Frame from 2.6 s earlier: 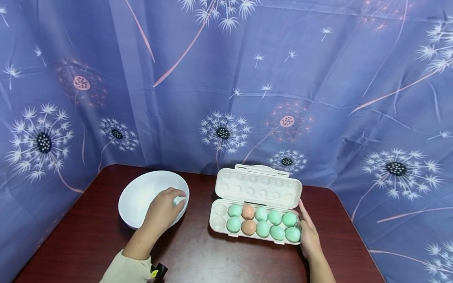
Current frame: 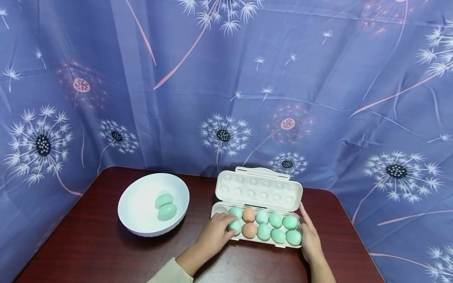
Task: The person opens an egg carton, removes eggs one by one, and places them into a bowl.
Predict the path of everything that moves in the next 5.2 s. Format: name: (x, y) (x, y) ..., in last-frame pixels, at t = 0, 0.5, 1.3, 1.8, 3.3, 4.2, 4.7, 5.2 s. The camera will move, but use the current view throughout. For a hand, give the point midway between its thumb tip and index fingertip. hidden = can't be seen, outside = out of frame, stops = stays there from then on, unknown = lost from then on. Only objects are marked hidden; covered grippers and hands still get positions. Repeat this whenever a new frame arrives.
green egg: (235, 227) (235, 227) (229, 214) (214, 196) (179, 196) (180, 202) stops
left hand: (239, 226) (239, 226) (234, 214) (218, 196) (183, 194) (183, 200) stops

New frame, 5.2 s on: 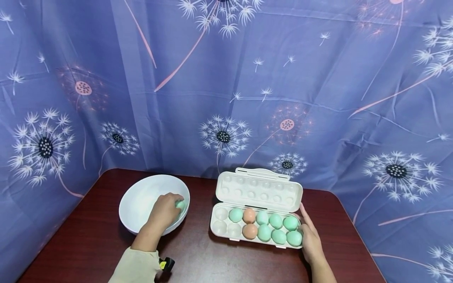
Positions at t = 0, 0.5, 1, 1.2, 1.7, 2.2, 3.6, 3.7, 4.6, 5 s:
green egg: (181, 206) hidden hidden hidden (170, 209) stops
left hand: (183, 205) (185, 200) (192, 190) (198, 190) (219, 201) (230, 211) (243, 212) stops

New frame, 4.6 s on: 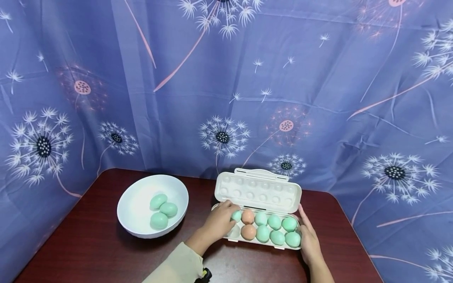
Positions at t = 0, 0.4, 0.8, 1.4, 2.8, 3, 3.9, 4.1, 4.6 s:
green egg: (236, 215) (236, 213) (233, 207) (222, 193) (182, 183) (175, 183) (174, 194) (175, 196) (176, 199)
left hand: (240, 215) (241, 212) (238, 207) (227, 193) (187, 182) (180, 182) (177, 193) (177, 195) (179, 199)

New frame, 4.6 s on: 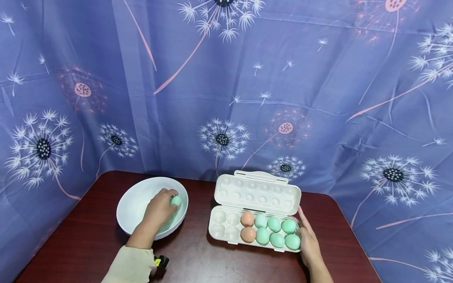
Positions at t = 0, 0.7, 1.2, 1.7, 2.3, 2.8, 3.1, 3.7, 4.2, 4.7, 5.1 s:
left hand: (178, 201) (179, 204) (181, 203) (183, 197) (200, 193) (223, 207) (233, 218) (250, 227) (255, 231) stops

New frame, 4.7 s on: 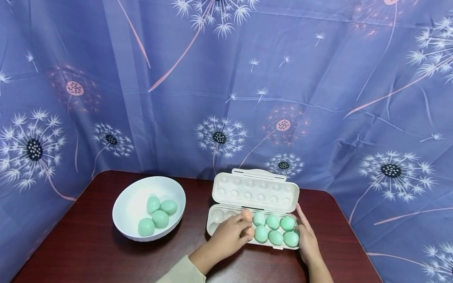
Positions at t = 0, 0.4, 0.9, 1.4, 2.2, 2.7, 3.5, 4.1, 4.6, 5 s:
brown egg: (248, 232) (247, 232) (247, 232) (248, 229) (244, 223) (228, 208) (193, 194) (169, 194) (163, 194) (159, 196)
left hand: (254, 232) (254, 232) (254, 233) (254, 229) (250, 224) (234, 208) (198, 193) (175, 192) (167, 193) (163, 193)

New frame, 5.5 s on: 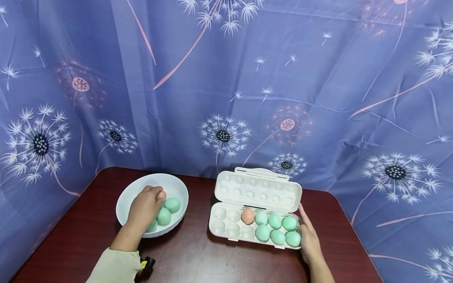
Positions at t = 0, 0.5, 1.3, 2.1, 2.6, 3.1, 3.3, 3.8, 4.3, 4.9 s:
left hand: (164, 194) (165, 196) (166, 197) (164, 194) (176, 189) (200, 196) (210, 200) (229, 205) (241, 211) (253, 217)

